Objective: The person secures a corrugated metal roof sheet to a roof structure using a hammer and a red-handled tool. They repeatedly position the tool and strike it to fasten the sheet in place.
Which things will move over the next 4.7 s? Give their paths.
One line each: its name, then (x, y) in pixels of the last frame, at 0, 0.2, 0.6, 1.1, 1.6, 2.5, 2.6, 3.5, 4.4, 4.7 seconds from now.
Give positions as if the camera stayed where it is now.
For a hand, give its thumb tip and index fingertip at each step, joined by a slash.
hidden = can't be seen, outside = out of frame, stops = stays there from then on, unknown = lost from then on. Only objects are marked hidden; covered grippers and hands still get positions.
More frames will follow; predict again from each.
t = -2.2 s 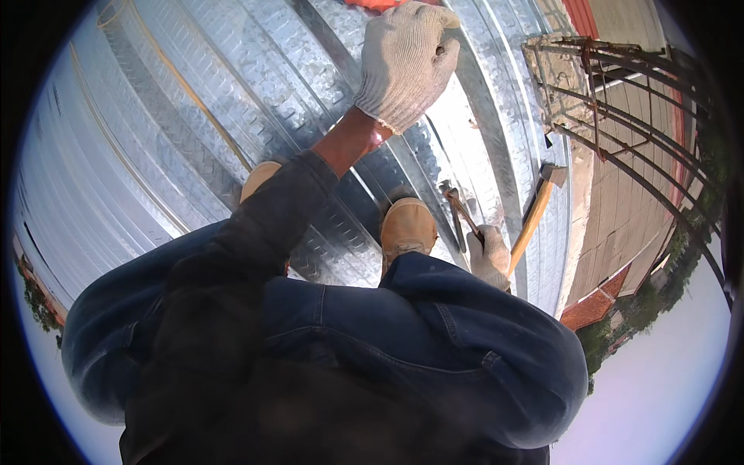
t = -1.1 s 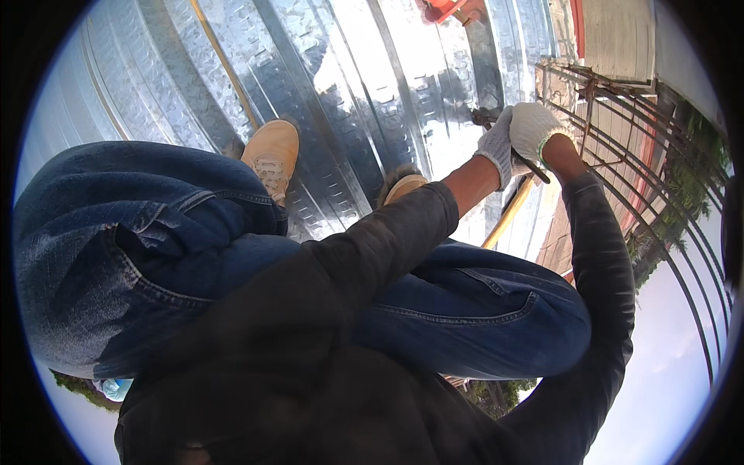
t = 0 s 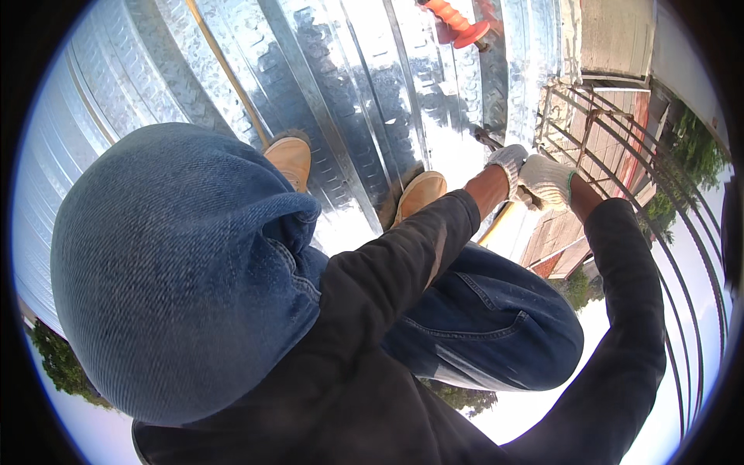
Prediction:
metal pincers: (491, 142) (487, 142) (491, 150) (491, 152) (490, 157) (495, 152) (496, 155) (488, 155) (490, 147) (481, 156)
left hand: (537, 164)/(531, 170) (513, 182)/(505, 179) (513, 172)/(516, 181) (509, 168)/(511, 174) (507, 176)/(501, 174) (530, 158)/(515, 183) (532, 158)/(521, 187) (504, 180)/(495, 184) (518, 155)/(507, 171) (488, 170)/(482, 178)
right hand: (521, 197)/(526, 195) (529, 206)/(531, 200) (515, 203)/(518, 202) (503, 198)/(506, 197) (496, 199)/(502, 197) (515, 191)/(518, 199) (517, 192)/(520, 200) (492, 200)/(496, 197) (504, 186)/(507, 200) (477, 200)/(477, 202)

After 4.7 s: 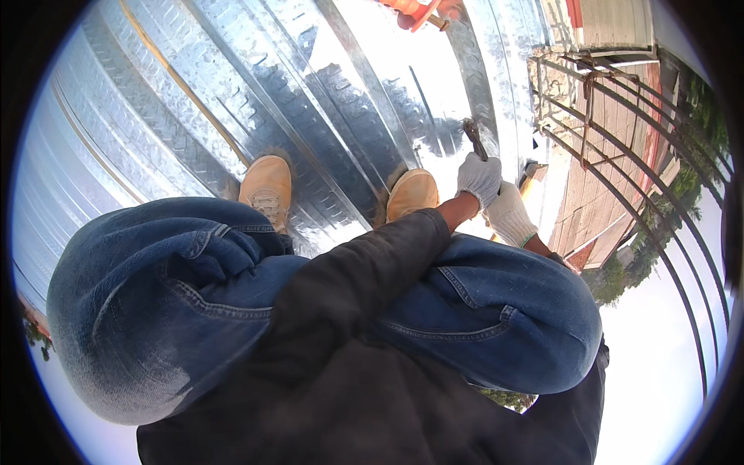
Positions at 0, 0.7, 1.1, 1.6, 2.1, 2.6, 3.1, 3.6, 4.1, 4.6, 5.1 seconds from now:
metal pincers: (478, 145) (483, 142) (479, 142) (467, 147) (477, 146) (454, 141) (561, 189) (543, 126) (546, 134) (474, 166) (462, 159)
chisel with red grip and guard: (407, 7) (407, 7) (407, 7) (407, 7) (407, 7) (407, 7) (407, 7) (407, 7) outside stops
left hand: (489, 160)/(485, 169) (506, 140)/(498, 163) (496, 155)/(488, 167) (478, 160)/(463, 165) (501, 147)/(491, 158) (475, 156)/(464, 161) (557, 185)/(549, 190) (484, 103)/(477, 103) (419, 17)/outside (422, 12)/outside (423, 14)/outside
right hand: (478, 195)/(480, 196) (496, 181)/(500, 185) (478, 195)/(483, 197) (461, 195)/(463, 191) (479, 192)/(482, 193) (449, 183)/(452, 172) (548, 211)/(546, 235) (540, 132)/(525, 124) (546, 142)/(523, 129) (467, 187)/(461, 184) (457, 184)/(454, 186)

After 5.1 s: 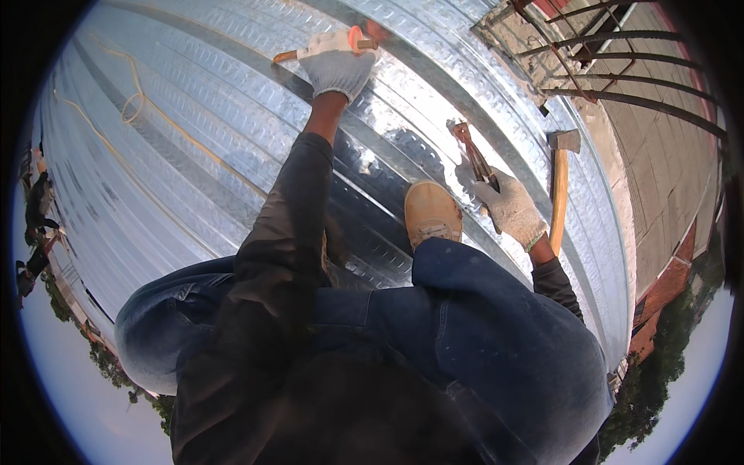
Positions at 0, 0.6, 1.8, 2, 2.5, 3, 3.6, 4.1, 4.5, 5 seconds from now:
metal pincers: (477, 160) (480, 161) (484, 191) (526, 179) (591, 129) (581, 120) (590, 131) (590, 126) (528, 171) (521, 128)
left hand: (373, 50)/(353, 41) (366, 46)/(346, 39) (355, 56)/(338, 39) (350, 68)/(335, 45) (353, 63)/(339, 44) (358, 54)/(341, 50) (358, 50)/(344, 46) (356, 49)/(340, 40) (359, 52)/(352, 45) (371, 135)/(361, 109)
right hand: (479, 187)/(482, 192) (475, 186)/(470, 190) (487, 218)/(493, 202) (519, 206)/(528, 189) (605, 153)/(598, 142) (600, 138)/(599, 133) (603, 145)/(602, 139) (602, 143)/(600, 131) (542, 185)/(553, 163) (524, 152)/(538, 144)

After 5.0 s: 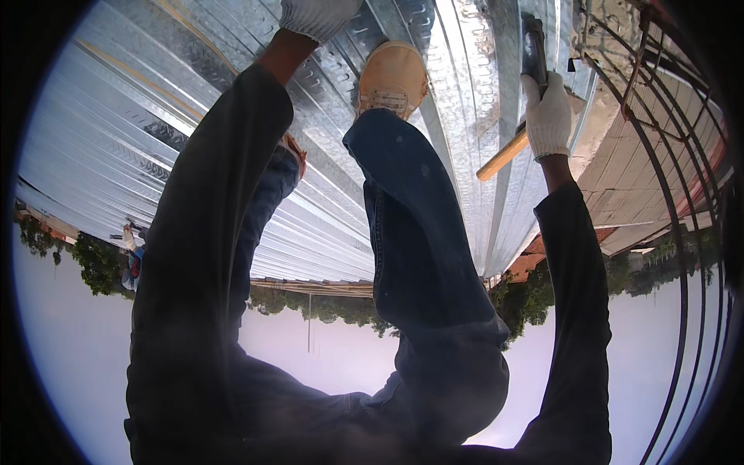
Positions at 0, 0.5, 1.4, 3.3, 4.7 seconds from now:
metal pincers: (535, 56) (535, 55) (496, 99) (468, 131) (468, 145)
chisel with red grip and guard: hidden hidden hidden (322, 231) (554, 164)
right hand: (523, 77)/(540, 80) (519, 63)/(541, 68) (506, 129)/(516, 113) (491, 134)/(483, 122) (473, 170)/(472, 157)

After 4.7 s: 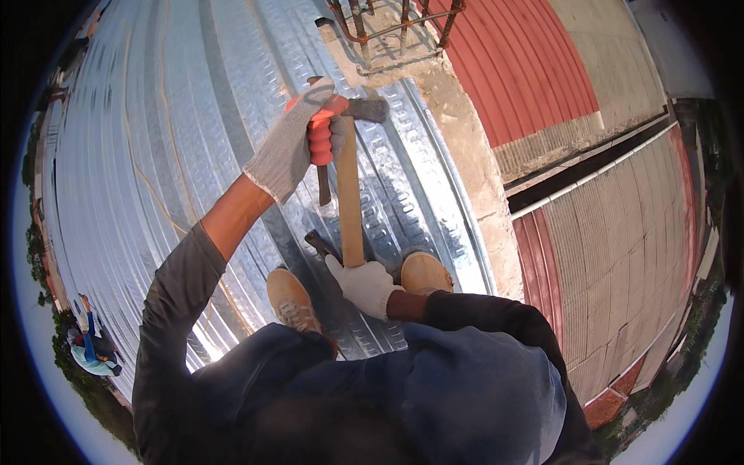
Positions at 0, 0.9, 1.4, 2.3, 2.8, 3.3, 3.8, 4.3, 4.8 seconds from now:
metal pincers: (324, 248) (319, 258) (332, 272) stops
chisel with red grip and guard: (320, 139) (281, 185) (338, 171) (300, 145) (309, 141) (310, 138) (309, 138) (282, 143) (277, 150)
hatchet-style hammer with wooden handle: (349, 180) (349, 180) (349, 180) (423, 166) (477, 134) (476, 139) (472, 148) (372, 227) (331, 215)
left hand: (325, 87)/(339, 107) (298, 145)/(297, 168) (393, 176)/(358, 172) (327, 135)/(320, 137) (328, 133)/(319, 131) (328, 135)/(319, 129) (328, 136)/(320, 125) (314, 132)/(306, 128) (304, 133)/(296, 133)
right hand: (343, 285)/(342, 271) (345, 287)/(324, 267) (394, 169)/(402, 143) (418, 181)/(418, 161) (463, 127)/(469, 144) (460, 130)/(465, 147) (456, 132)/(465, 153) (362, 244)/(373, 240) (332, 288)/(313, 265)

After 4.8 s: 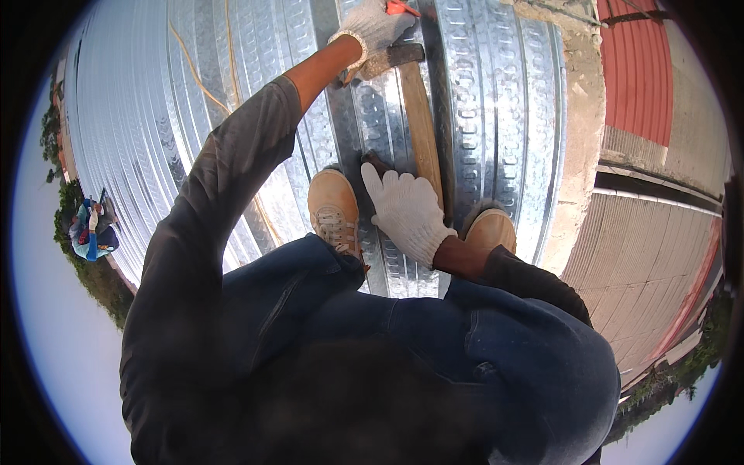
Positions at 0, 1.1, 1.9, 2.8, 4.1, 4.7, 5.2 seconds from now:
metal pincers: (377, 164) (500, 173) (595, 78) (583, 67) (596, 97) (597, 96) (596, 88)
left hand: (418, 22)/(403, 19) (298, 188)/(298, 172) (294, 170)/(294, 160) (293, 162)/(293, 156) (291, 157)/(291, 155) stops
right hand: (388, 207)/(376, 175) (480, 172)/(481, 170) (626, 98)/(620, 82) (619, 75)/(618, 69) (606, 119)/(608, 115) (603, 107)/(599, 107) (610, 98)/(597, 93)

